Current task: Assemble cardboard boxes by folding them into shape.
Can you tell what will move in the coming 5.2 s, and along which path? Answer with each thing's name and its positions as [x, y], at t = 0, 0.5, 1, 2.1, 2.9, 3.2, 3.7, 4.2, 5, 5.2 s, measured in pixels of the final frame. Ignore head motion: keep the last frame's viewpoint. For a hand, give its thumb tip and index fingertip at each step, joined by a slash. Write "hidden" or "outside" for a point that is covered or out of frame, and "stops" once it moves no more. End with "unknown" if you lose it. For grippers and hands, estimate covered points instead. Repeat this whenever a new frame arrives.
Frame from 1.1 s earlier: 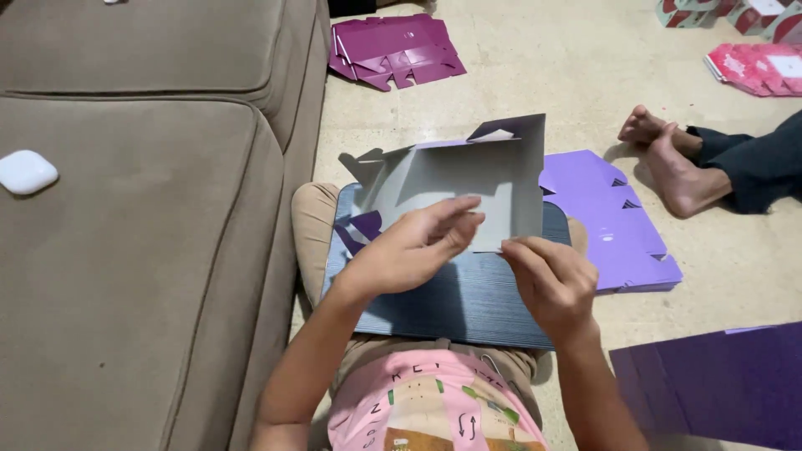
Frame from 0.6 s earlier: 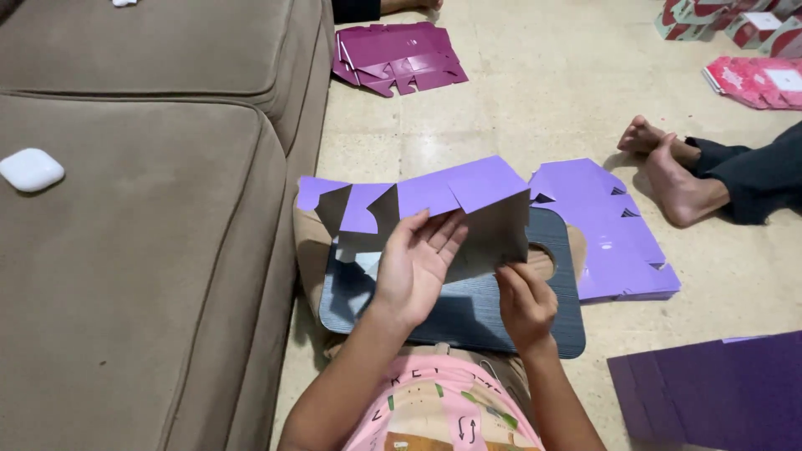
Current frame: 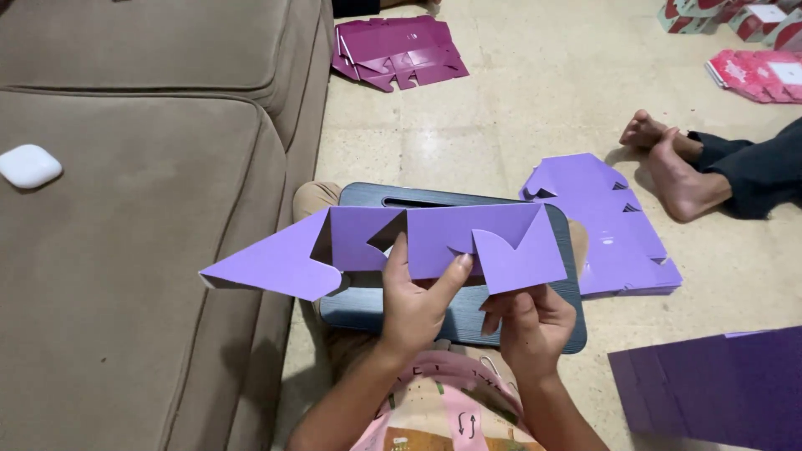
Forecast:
purple cardboard box with gray interior: [420, 244] [427, 249] [434, 243] [432, 225] [475, 247] [482, 247] [498, 238] [502, 212] [503, 248] [492, 246]
left hand: [464, 254]/[450, 238] [468, 261]/[454, 241] [466, 259]/[449, 242] [439, 254]/[444, 245] [419, 270]/[415, 268] [433, 261]/[429, 262] [449, 272]/[441, 270] [476, 286]/[464, 262] [420, 224]/[447, 232] [430, 229]/[454, 239]
right hand: [522, 295]/[498, 302] [526, 281]/[520, 294] [510, 277]/[503, 296] [434, 287]/[417, 300] [491, 289]/[514, 263] [525, 272]/[534, 262] [481, 271]/[496, 249] [487, 274]/[493, 261] [484, 286]/[501, 274] [494, 285]/[496, 287]

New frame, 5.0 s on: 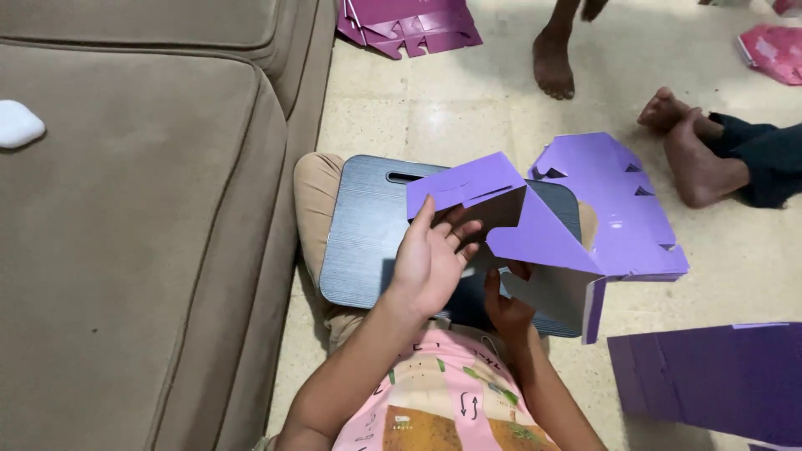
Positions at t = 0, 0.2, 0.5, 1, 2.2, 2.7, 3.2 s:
purple cardboard box with gray interior: [514, 225] [502, 223] [519, 229] [512, 238] [479, 203] [484, 217] [497, 221]
left hand: [429, 198]/[456, 207] [439, 203]/[464, 215] [461, 222]/[481, 240] [448, 227]/[466, 228] [430, 242]/[443, 247] [455, 244]/[465, 249] [471, 224]/[483, 225]
right hand: [491, 264]/[509, 252] [501, 264]/[503, 266] [547, 268]/[520, 239] [547, 261]/[526, 239] [577, 258]/[565, 297] [521, 261]/[517, 273] [488, 231]/[498, 250]

